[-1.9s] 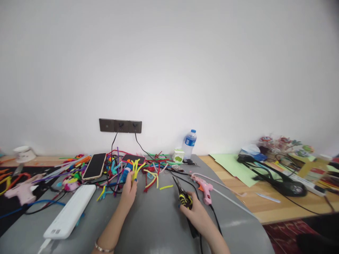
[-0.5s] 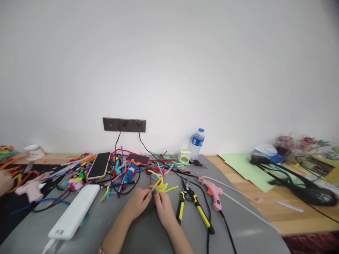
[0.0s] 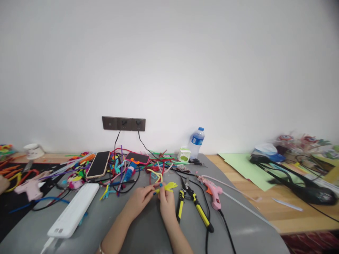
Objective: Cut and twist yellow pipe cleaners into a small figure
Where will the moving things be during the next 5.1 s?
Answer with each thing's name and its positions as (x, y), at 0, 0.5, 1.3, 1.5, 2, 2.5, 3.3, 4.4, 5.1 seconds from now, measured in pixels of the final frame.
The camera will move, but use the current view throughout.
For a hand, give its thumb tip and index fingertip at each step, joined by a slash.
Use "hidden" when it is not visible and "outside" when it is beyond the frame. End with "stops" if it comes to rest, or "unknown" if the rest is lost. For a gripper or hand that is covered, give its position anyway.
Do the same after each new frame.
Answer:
bunch of yellow pipe cleaner pieces: (166, 187) (154, 179) (151, 186) (151, 188) (151, 190) (148, 186) (152, 195) (144, 198) (144, 198)
blue pipe cleaner figure with orange ears: (130, 171) (130, 171) (130, 171) (130, 171) (130, 171) (130, 171) (130, 171) (131, 159) (130, 155)
left hand: (155, 192)/(158, 194) (141, 181)/(144, 181) (139, 182)/(143, 180) (138, 188)/(147, 183) (140, 192)/(152, 184) (141, 188)/(147, 186) (145, 198)/(149, 192) (129, 155)/(132, 164) (130, 154)/(134, 153)
right hand: (160, 183)/(154, 190) (162, 184)/(162, 182) (164, 186)/(164, 182) (164, 186)/(163, 182) (164, 186)/(163, 182) (168, 185)/(167, 182) (162, 187)/(162, 180) stops

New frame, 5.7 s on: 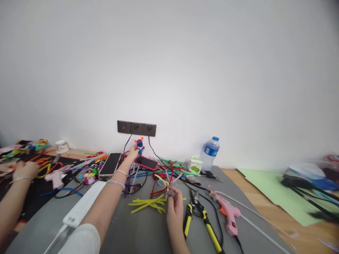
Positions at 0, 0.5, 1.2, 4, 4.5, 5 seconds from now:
blue pipe cleaner figure with orange ears: (139, 147) hidden hidden (131, 151) stops
phone in a pink case: (146, 163) (146, 163) (146, 163) (233, 182) (221, 185) (221, 185)

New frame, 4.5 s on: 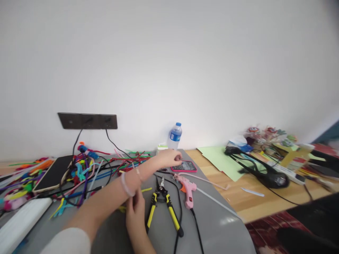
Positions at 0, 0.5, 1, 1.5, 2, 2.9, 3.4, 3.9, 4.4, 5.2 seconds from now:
bunch of yellow pipe cleaner pieces: (122, 208) (122, 208) (122, 208) (122, 208) (119, 202) (121, 200) (114, 195) stops
dark red translucent object: hidden hidden hidden hidden (98, 172) (104, 207) (95, 211) (95, 206) stops
bundle of long multicolored pipe cleaners: (130, 160) (130, 160) (130, 160) (130, 160) (130, 160) (130, 160) (130, 160) (134, 161) (130, 153) (121, 152)
right hand: (128, 194)/(126, 192) (133, 195)/(131, 193) (133, 195)/(132, 193) (132, 197)/(129, 194) (119, 207)/(114, 206) (131, 195)/(126, 187) (97, 220)/(91, 209) (91, 228)/(92, 209) (94, 223)/(95, 206) (99, 217)/(98, 202)

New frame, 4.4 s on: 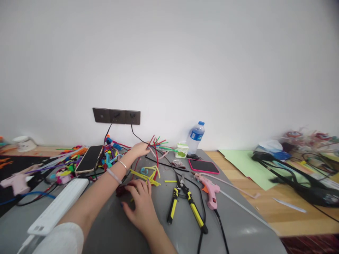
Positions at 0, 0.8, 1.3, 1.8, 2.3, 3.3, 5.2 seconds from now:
bundle of long multicolored pipe cleaners: (154, 147) (147, 145) (153, 147) (152, 152) (151, 155) (153, 159) (151, 162)
green pipe cleaner: hidden (163, 137) (167, 146) (160, 147) (155, 148) (144, 114) (138, 157)
left hand: (151, 150)/(152, 146) (145, 147)/(145, 153) (148, 152)/(147, 159) unknown
right hand: (124, 204)/(124, 190) (127, 200)/(126, 187) (172, 149)/(166, 143) (151, 146)/(152, 146) (155, 148)/(155, 148) (156, 119)/(158, 120) (149, 153)/(149, 156)

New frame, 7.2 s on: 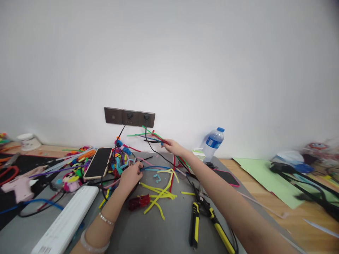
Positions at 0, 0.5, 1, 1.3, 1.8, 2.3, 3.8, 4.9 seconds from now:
bunch of yellow pipe cleaner pieces: (159, 195) (159, 195) (159, 195) (159, 195) (157, 194) (158, 206) (158, 202) (158, 202)
bundle of long multicolored pipe cleaners: (165, 143) (159, 152) (160, 140) (160, 132) (160, 132) (150, 128) (154, 168) (154, 166)
left hand: (139, 173)/(142, 169) (140, 173)/(141, 169) (136, 174)/(139, 170) (138, 174)/(141, 170) (174, 187)/(173, 176) (173, 206)/(173, 205) (143, 171)/(146, 168) (144, 169)/(146, 166)
right hand: (164, 144)/(161, 146) (158, 160)/(158, 157) unknown

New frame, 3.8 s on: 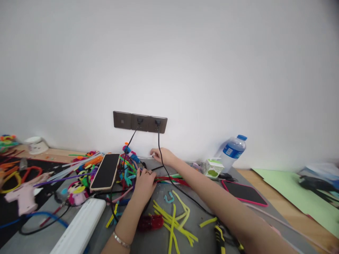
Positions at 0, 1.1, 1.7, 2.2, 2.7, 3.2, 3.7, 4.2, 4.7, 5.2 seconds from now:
bundle of long multicolored pipe cleaners: (165, 179) (166, 178) (190, 144) (188, 155) (187, 164) (187, 165) (184, 165) (172, 171) (177, 188) (177, 188)
small white and green box: (213, 168) (213, 168) (213, 168) (213, 168) (215, 168) (217, 172) (223, 174) stops
left hand: (154, 182)/(156, 179) (155, 179)/(157, 176) (165, 151)/(162, 146) unknown
right hand: (155, 157)/(151, 156) (157, 157)/(153, 158) (189, 145)/(187, 143) (202, 152)/(198, 145) (214, 171)/(204, 161) (220, 174)/(210, 166) (181, 169)/(177, 159) (180, 168)/(175, 161) (175, 166)/(168, 161) (160, 195)/(151, 194)

